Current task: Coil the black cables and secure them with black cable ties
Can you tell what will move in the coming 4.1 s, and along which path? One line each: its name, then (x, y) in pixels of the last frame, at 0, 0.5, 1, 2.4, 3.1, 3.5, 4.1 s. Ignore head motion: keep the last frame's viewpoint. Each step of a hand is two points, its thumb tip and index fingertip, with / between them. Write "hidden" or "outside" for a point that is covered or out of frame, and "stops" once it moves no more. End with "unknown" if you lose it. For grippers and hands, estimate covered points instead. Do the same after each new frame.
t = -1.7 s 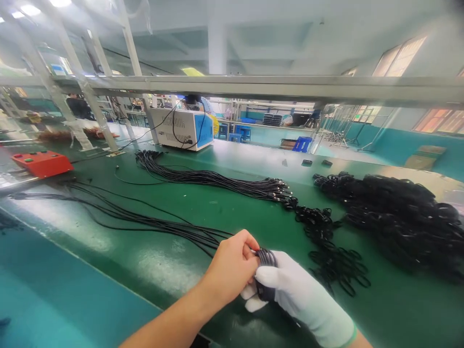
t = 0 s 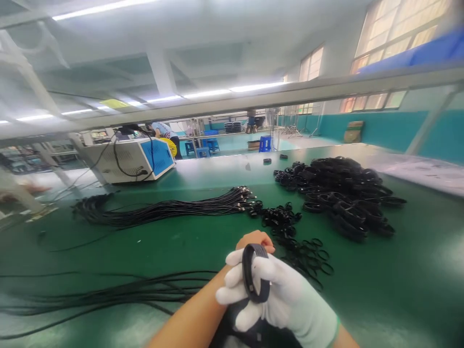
black cable: (256, 273) (242, 269) (233, 285) (230, 319) (216, 300) (213, 304) (210, 300)
black cable tie: hidden (224, 285) (219, 299) (225, 310) hidden hidden hidden
left hand: (269, 252)/(268, 251) (228, 274)/(223, 286) (203, 327)/(203, 331) (211, 301)/(204, 293) (204, 290)/(222, 273) (199, 294)/(220, 274) (200, 284)/(212, 277)
right hand: (254, 263)/(231, 261) (222, 271)/(229, 257) (225, 333)/(213, 298) outside/(214, 301) (206, 319)/(201, 282) (204, 338)/(197, 289) (214, 286)/(196, 294)

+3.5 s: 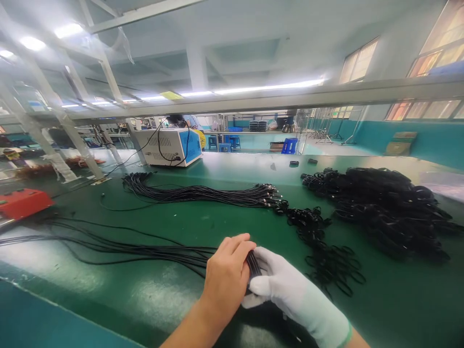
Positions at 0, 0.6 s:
right hand: (251, 288)/(239, 254) (256, 254)/(238, 258)

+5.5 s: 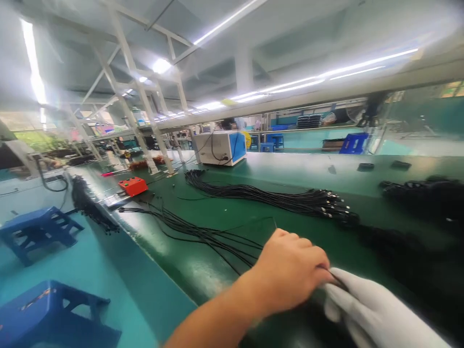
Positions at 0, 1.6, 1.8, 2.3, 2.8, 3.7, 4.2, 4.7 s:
black cable: (335, 278) (352, 290) (359, 288) (363, 285) (368, 282) (357, 282) (340, 309) (334, 291)
left hand: (335, 273)/(323, 270) (340, 259)/(334, 260) (341, 257)/(335, 259) (333, 291)/(328, 293) (307, 256)/(311, 268) (299, 256)/(303, 266) (320, 287)/(314, 284) (305, 268)/(312, 279)

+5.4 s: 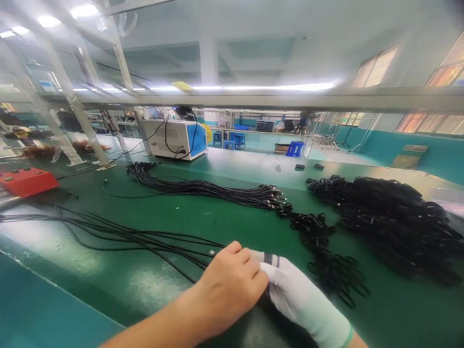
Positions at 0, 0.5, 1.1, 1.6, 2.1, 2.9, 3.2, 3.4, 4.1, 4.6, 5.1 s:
black cable: (268, 276) (262, 299) (266, 298) (268, 294) (273, 308) (269, 324) (265, 318) (264, 307) (264, 286) (262, 284) (269, 280)
left hand: (258, 283)/(252, 286) (257, 278)/(252, 273) (255, 273)/(258, 273) (255, 288)/(256, 281) (255, 293)/(268, 295) (259, 297)/(281, 304) (255, 286)/(276, 298) (253, 280)/(274, 295) (255, 273)/(258, 271) (256, 269)/(252, 268) (262, 302)/(263, 300)
right hand: (258, 265)/(253, 259) (254, 292)/(244, 293) (266, 293)/(244, 299) (268, 315)/(263, 339) (266, 325)/(251, 323) (314, 289)/(283, 269) (260, 317)/(247, 290) (260, 347)/(243, 289) (257, 291)/(242, 281) (254, 293)/(240, 286) (266, 275)/(253, 277)

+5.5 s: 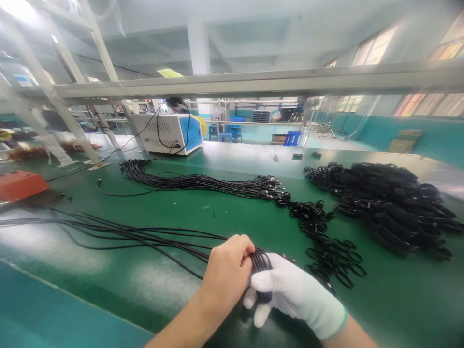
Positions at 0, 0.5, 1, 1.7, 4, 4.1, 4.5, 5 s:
black cable: (262, 275) (269, 266) (278, 261) (281, 265) hidden hidden (286, 266) (271, 257)
black cable tie: hidden hidden hidden hidden (272, 290) (275, 274) (278, 260) (270, 256)
left hand: (243, 259)/(254, 260) (259, 239)/(261, 237) (295, 239)/(296, 241) (307, 239)/(308, 240) (250, 280)/(257, 293) (253, 279)/(259, 280) (272, 250)/(258, 245) (271, 252)/(279, 238)
right hand: (252, 284)/(243, 279) (261, 284)/(245, 270) (278, 292)/(251, 270) (278, 294)/(256, 267) unknown

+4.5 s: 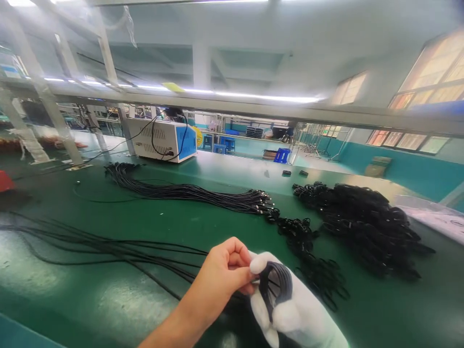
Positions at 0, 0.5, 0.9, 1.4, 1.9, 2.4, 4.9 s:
black cable: (276, 289) (261, 279) (251, 268) (247, 274) (244, 279) (247, 280) hidden
black cable tie: (268, 282) (261, 278) hidden hidden hidden (247, 274) hidden
left hand: (262, 270)/(249, 265) (262, 273)/(269, 258) (248, 254)/(245, 260) (249, 274)/(244, 280) (231, 262)/(247, 261) (234, 272)/(249, 249) (254, 284)/(256, 285)
right hand: (280, 322)/(251, 272) (273, 271)/(238, 279) (249, 278)/(245, 252) (244, 291)/(238, 267) (243, 298)/(236, 265) (257, 266)/(230, 274) unknown

